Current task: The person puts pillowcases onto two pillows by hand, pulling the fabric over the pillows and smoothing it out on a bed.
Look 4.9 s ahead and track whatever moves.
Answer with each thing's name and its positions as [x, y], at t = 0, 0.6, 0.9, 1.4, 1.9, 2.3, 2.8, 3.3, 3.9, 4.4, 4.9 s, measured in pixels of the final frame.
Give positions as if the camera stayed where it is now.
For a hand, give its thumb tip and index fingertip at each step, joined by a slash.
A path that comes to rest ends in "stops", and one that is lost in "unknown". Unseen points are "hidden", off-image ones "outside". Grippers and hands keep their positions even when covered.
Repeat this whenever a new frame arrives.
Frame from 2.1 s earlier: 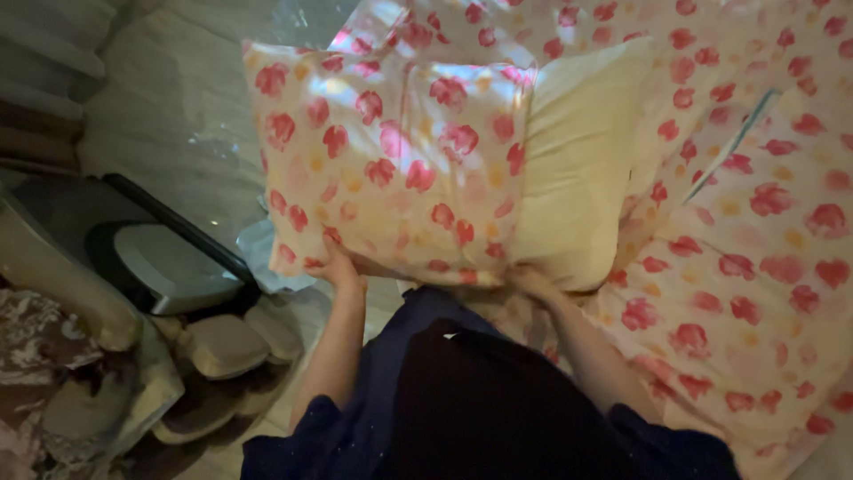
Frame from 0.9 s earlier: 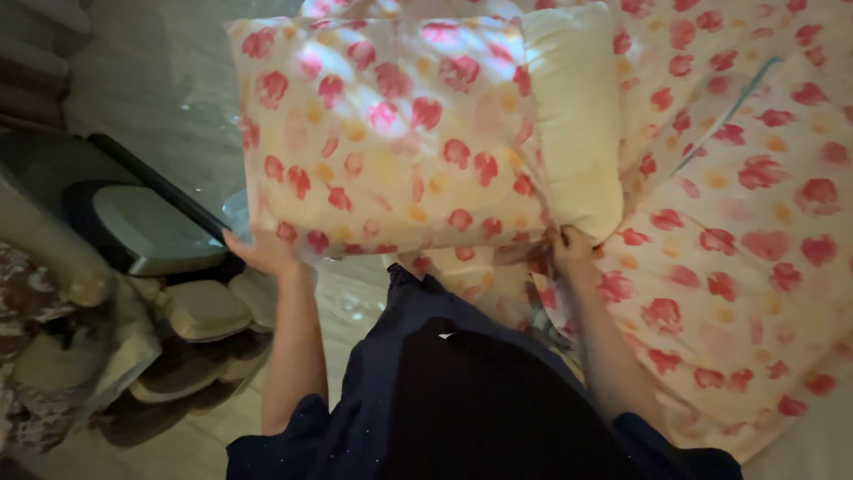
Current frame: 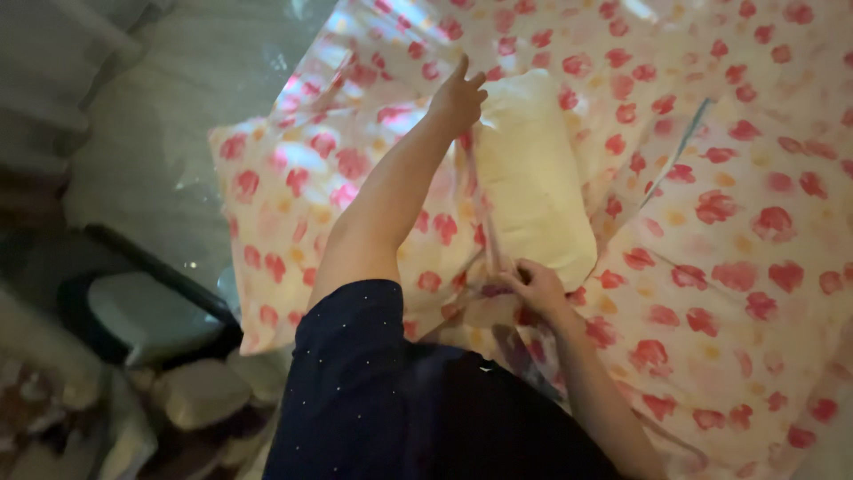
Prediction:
pink floral pillowcase: [340, 213] [399, 220] [406, 223] [345, 294] [314, 451] [351, 462] [343, 456] [336, 442] [325, 456] [330, 477] outside
cream pillow: [530, 184] [548, 201] [554, 206] [430, 159] [256, 353] [295, 389] [322, 344] [295, 363] [286, 369] [285, 394] [279, 416]
left hand: [464, 118]/[466, 112] [500, 86]/[497, 84] [491, 124]/[488, 125] [253, 126]/[245, 140] [101, 457]/[119, 467] outside outside outside outside outside outside
right hand: [504, 275]/[508, 273] [516, 316]/[513, 314] [521, 316]/[518, 310] [542, 268]/[538, 262] [413, 293]/[409, 294] [405, 257]/[415, 257] [443, 277]/[445, 280] [425, 279]/[413, 271] [426, 285]/[421, 284] [430, 325]/[421, 321] [421, 370]/[415, 351]

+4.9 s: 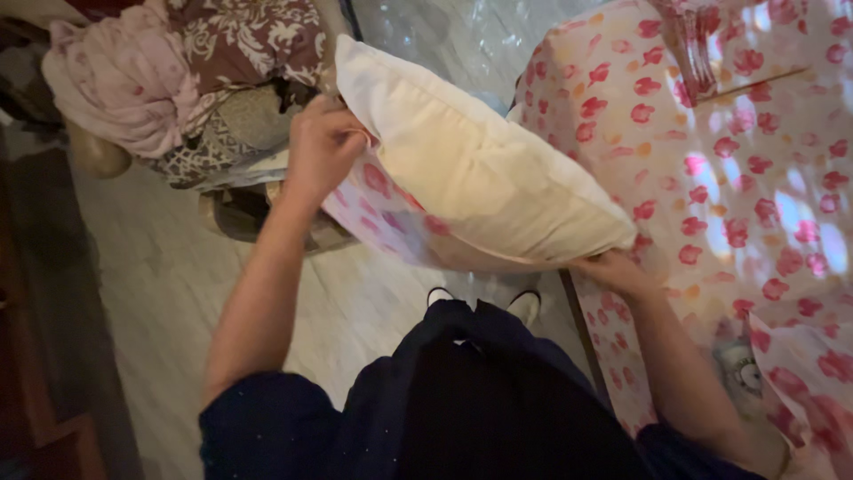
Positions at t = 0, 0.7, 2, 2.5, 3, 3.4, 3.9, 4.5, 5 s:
pink floral pillowcase: [393, 224] [398, 200] outside [597, 19] [625, 30] [619, 58] [620, 86] [623, 67] [615, 63]
cream pillow: [480, 167] [456, 117] [745, 32] [684, 163] [716, 185] [746, 187] [770, 171] [796, 151] [782, 155]
left hand: [353, 132]/[365, 130] [308, 115]/[319, 110] [536, 109]/[531, 122] [615, 182]/[634, 133] [614, 170]/[629, 155] [588, 205]/[590, 175] [581, 232]/[581, 225] [640, 208]/[640, 189] [623, 229]/[636, 206]
right hand: [567, 256]/[571, 242] [565, 205]/[557, 198] outside/[837, 31] [666, 209]/[684, 195] [679, 206]/[686, 198] [671, 175]/[641, 151] [656, 208]/[641, 192] [716, 179]/[708, 153] [716, 196]/[702, 175]

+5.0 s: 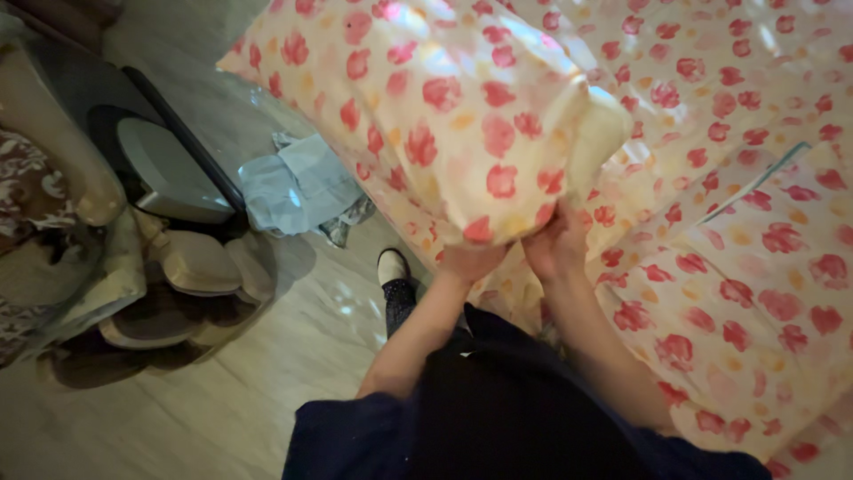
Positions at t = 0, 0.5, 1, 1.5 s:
pink floral pillowcase: [426, 100] [415, 113] [424, 90] [407, 75]
cream pillow: [596, 136] [583, 166] [586, 153] [552, 193]
left hand: [507, 237]/[507, 212] [451, 264]/[467, 247] [456, 160]/[444, 121] [462, 178]/[452, 143]
right hand: [564, 198]/[546, 180] [538, 215]/[518, 205] [537, 196]/[523, 199] [592, 111]/[577, 109]

